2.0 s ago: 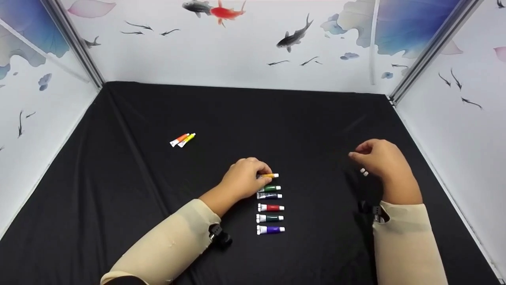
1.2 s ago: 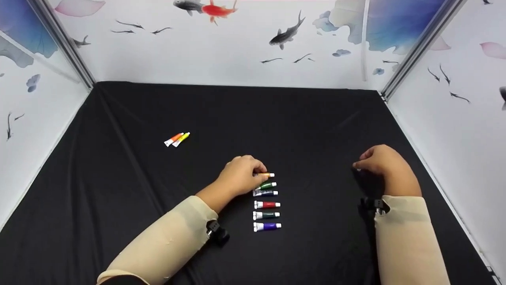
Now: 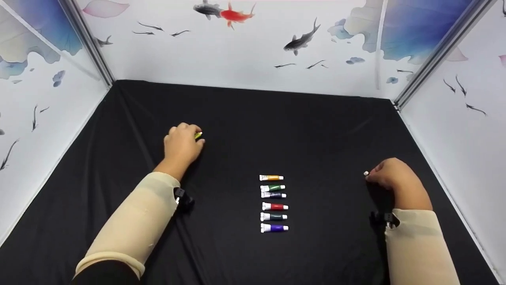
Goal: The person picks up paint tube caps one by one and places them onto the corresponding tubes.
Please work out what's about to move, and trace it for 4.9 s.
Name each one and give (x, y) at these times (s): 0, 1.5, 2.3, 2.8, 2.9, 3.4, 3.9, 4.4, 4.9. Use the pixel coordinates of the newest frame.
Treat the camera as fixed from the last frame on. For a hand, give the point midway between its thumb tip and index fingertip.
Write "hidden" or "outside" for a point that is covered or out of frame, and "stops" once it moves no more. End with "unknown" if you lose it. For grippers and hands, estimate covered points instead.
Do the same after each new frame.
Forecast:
yellow paint tube: (196, 137) (212, 139) (252, 152) (265, 162) (266, 163) (270, 167) (274, 171) stops
small white tube cap: hidden (353, 165) (320, 155) (302, 160) (299, 162) (291, 165) (287, 168) stops
left hand: (206, 136) (221, 140) (259, 153) (272, 163) (273, 165) (278, 169) (282, 172) stops
right hand: (371, 180) (357, 166) (323, 158) (305, 163) (302, 163) (294, 168) (290, 171) stops

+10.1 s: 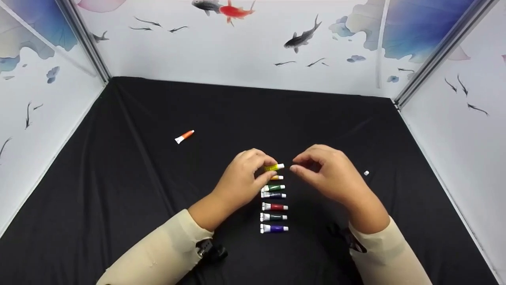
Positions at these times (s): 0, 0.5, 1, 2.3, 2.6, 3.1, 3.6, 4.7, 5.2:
left hand: (280, 170) (278, 165) (279, 166) (277, 169) (277, 168) (270, 161) (241, 143) (197, 133) (194, 136)
right hand: (296, 168) (325, 152) (349, 149) (367, 177) (369, 176) (364, 170) (357, 160) (340, 158) (334, 160)

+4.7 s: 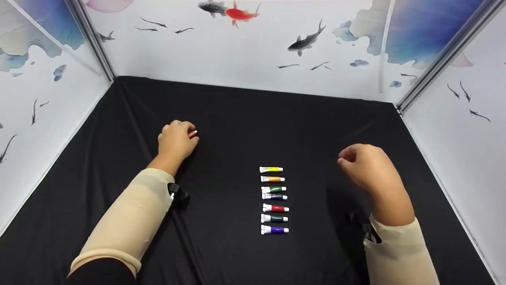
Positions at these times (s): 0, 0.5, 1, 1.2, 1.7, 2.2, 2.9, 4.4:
orange paint tube: (191, 135) (189, 136) (192, 134) (201, 133) (236, 143) (262, 159) (274, 170) (276, 171)
small white tube cap: hidden hidden hidden hidden (318, 165) (303, 165) (289, 170) (288, 171)
left hand: (200, 134) (196, 136) (200, 135) (209, 134) (244, 144) (269, 160) (281, 172) (284, 173)
right hand: (342, 161) (335, 163) (332, 164) (330, 165) (321, 166) (306, 167) (291, 172) (290, 172)

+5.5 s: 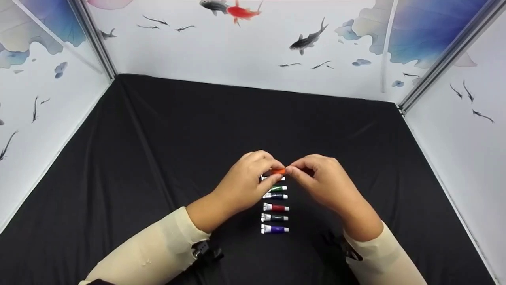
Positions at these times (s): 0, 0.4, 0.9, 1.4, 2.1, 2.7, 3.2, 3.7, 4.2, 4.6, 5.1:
orange paint tube: (277, 171) (277, 172) (277, 171) (277, 170) (278, 170) (278, 170) (278, 170) (279, 170) (276, 160) (274, 152) (271, 153)
small white tube cap: (288, 171) (288, 171) (289, 170) (287, 170) (288, 170) (289, 170) (288, 170) (289, 170) (286, 159) (283, 151) (279, 152)
left hand: (286, 174) (286, 174) (285, 173) (286, 173) (286, 173) (286, 173) (286, 173) (287, 174) (284, 162) (281, 155) (278, 154)
right hand: (291, 172) (292, 170) (291, 173) (290, 174) (291, 171) (291, 173) (290, 173) (291, 173) (294, 168) (298, 165) (301, 164)

